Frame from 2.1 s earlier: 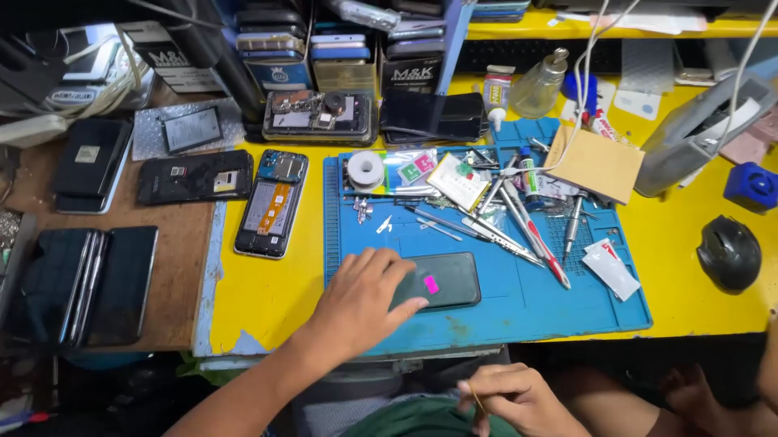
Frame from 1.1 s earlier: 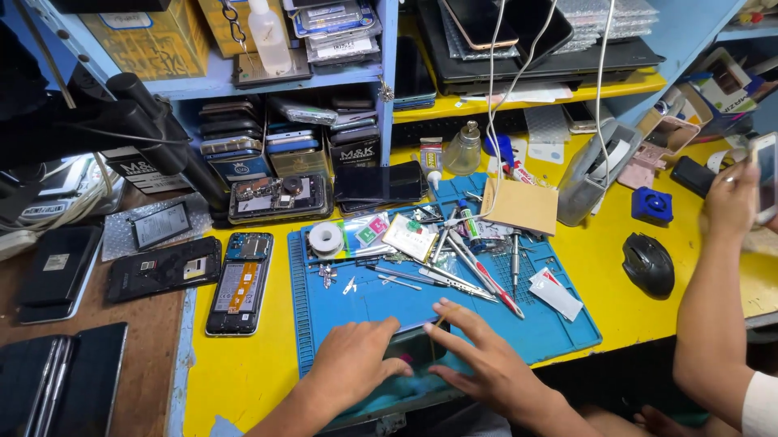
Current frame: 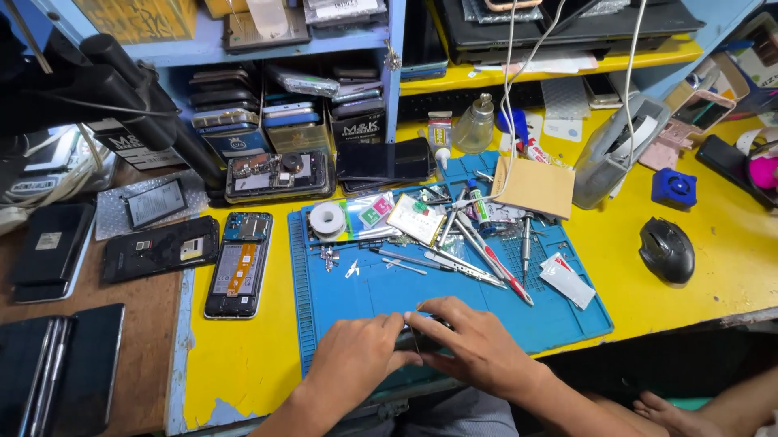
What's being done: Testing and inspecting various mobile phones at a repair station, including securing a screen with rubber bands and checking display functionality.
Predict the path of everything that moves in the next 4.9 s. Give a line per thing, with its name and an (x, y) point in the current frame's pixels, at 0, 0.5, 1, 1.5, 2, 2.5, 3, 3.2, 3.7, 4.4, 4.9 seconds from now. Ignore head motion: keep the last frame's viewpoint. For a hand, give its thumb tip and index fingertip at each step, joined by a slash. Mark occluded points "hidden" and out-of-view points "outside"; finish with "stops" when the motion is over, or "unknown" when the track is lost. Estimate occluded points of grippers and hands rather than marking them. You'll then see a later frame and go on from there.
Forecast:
dark green phone bundle with pink sticker: (411, 339) (390, 340) (387, 339) (390, 335) (403, 345) (431, 374) (411, 342) (381, 306) (408, 310) (428, 303) (396, 315)
yellow rubber band: (416, 342) (415, 336) (410, 331) (402, 329) (410, 352) (419, 368) (421, 363) (407, 355) (405, 351) hidden hidden
left hand: (421, 363)/(399, 330) (415, 341)/(381, 336) (405, 334)/(388, 324) (413, 344)/(391, 322) (407, 344)/(389, 332) (429, 390)/(418, 357) (402, 350)/(395, 342) (371, 302)/(374, 298) (414, 320)/(392, 309) (409, 319)/(404, 333) (404, 318)/(383, 305)
right hand: (416, 357)/(408, 314) (418, 364)/(401, 310) (421, 353)/(397, 307) (417, 360)/(395, 307) (423, 381)/(404, 313) (436, 386)/(420, 359) (459, 353)/(464, 371) (476, 392)/(478, 420) (422, 429)/(389, 401) (392, 356)/(395, 358) (417, 307)/(397, 310)

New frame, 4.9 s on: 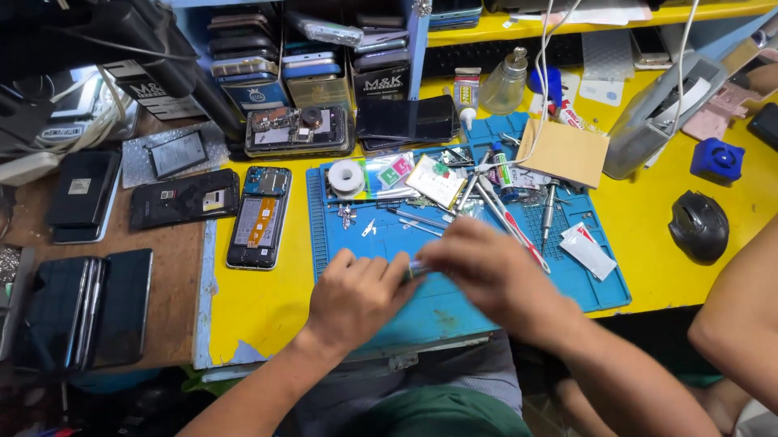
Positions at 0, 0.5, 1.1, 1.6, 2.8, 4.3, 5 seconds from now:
dark green phone bundle with pink sticker: (413, 269) (410, 268) (410, 297) (416, 287) (420, 259) (424, 292) (423, 301)
yellow rubber band: hidden (408, 274) (414, 291) (417, 287) (414, 264) (424, 290) (426, 299)
left hand: (421, 274)/(400, 260) (407, 271)/(391, 248) (418, 305)/(408, 261) (412, 322)/(410, 252) (429, 303)/(394, 234) (412, 330)/(405, 254) (402, 331)/(412, 260)
right hand: (435, 261)/(415, 263) (432, 250)/(431, 255) (438, 314)/(416, 257) (438, 313)/(417, 250) (424, 282)/(419, 265) (457, 307)/(469, 230) (452, 327)/(441, 268)

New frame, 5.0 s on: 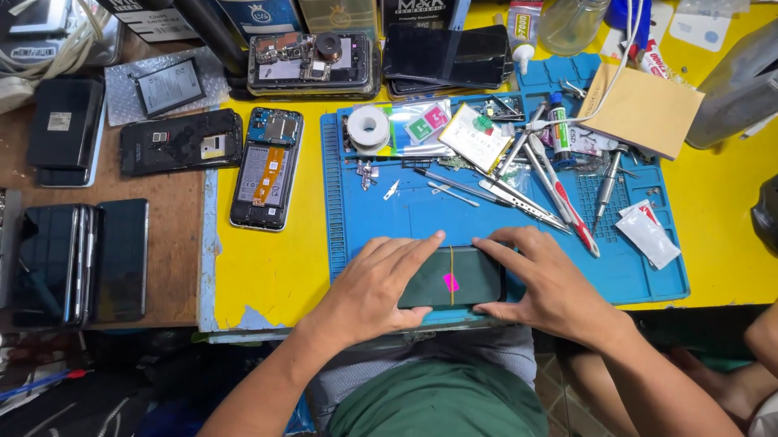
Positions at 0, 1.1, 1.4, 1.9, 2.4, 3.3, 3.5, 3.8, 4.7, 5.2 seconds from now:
dark green phone bundle with pink sticker: (449, 278) (447, 281) (439, 282) (439, 282) (439, 282) (449, 279) (445, 267) (376, 234) (107, 241) (108, 237)
yellow rubber band: (452, 277) (450, 279) (449, 282) (449, 282) (449, 282) (448, 289) (442, 281) (375, 248) (116, 246) (118, 242)
left hand: (422, 309)/(442, 234) (426, 314)/(442, 237) (446, 369)/(448, 358) unknown
right hand: (478, 307)/(472, 242) (461, 321)/(450, 236) (488, 291)/(487, 224) (488, 278)/(490, 227) (490, 273)/(487, 227) (509, 252)/(500, 220) (512, 246)/(505, 219) (517, 241)/(515, 219) (511, 240)/(506, 222) (510, 239)/(503, 226)

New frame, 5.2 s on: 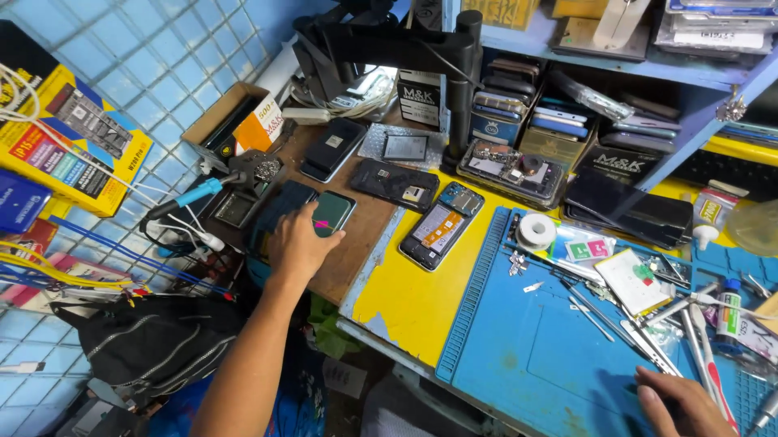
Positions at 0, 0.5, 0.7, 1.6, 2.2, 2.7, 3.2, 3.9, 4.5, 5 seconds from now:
yellow rubber band: (326, 226) (321, 227) (322, 226) (308, 225) (317, 228) stops
light blue smartphone: outside outside outside outside outside outside outside outside outside (712, 224)
left hand: (341, 234)/(313, 203) (339, 233)/(310, 201) (338, 234)/(310, 202) (330, 231)/(297, 197) (598, 253)/(561, 262) (602, 288)/(559, 299) (597, 269)/(557, 284) (599, 266)/(564, 279) (599, 259)/(561, 276) (592, 244)/(591, 246)
right hand: (637, 387)/(632, 371) (636, 389)/(631, 370) (639, 387)/(632, 372) (638, 389)/(626, 368) (644, 390)/(631, 373) (669, 343)/(654, 340) (764, 172)/outside (737, 157)/(767, 100) outside (765, 265)/(767, 258)

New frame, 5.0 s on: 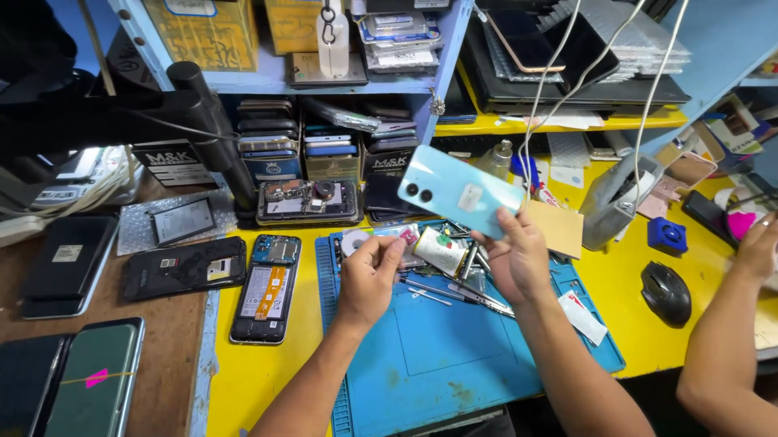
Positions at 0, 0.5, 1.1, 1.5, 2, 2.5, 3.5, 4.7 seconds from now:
light blue smartphone: (462, 193) (409, 242) (418, 243) (425, 300) (406, 254) (373, 238) (356, 234) (372, 237)
white charging cable: (530, 127) (530, 127) (530, 127) (530, 127) (530, 127) (549, 132) (531, 140) (512, 163)
left hand: (400, 243)/(401, 244) (378, 235)/(383, 219) (477, 288)/(480, 251) (439, 227)/(432, 188) (424, 262)/(417, 261) (382, 236)/(387, 229) (369, 242)/(358, 222) (376, 235)/(380, 228)
right hand: (499, 208)/(498, 202) (457, 218)/(399, 246) (435, 245)/(399, 261) (429, 254)/(383, 276) (436, 251)/(423, 225) (473, 232)/(469, 222) (416, 269)/(412, 270) (421, 282)/(416, 271)

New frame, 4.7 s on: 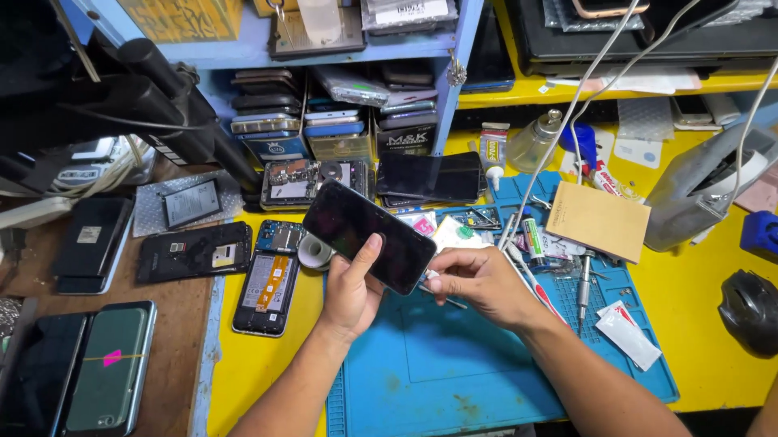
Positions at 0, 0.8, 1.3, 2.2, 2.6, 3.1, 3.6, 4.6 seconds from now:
light blue smartphone: (370, 238) (369, 245) (390, 260) (389, 254) (389, 251) (377, 253) (389, 265) (380, 263)
white charging cable: (543, 160) (599, 140) (602, 136) (589, 147) (572, 152) (461, 207) (462, 194) (482, 187)
left hand: (377, 233)/(383, 225) (375, 245)/(377, 222) (391, 252)/(407, 245) (401, 227)/(399, 265) (386, 231)/(409, 253) (330, 229)/(404, 224) (344, 242)/(408, 232) (335, 238)/(389, 230)
right hand: (426, 290)/(423, 275) (437, 264)/(433, 253) (477, 224)/(471, 217) (423, 290)/(425, 294) (427, 280)/(421, 283) (406, 304)/(401, 294) (408, 325)/(412, 314) (449, 263)/(440, 274)

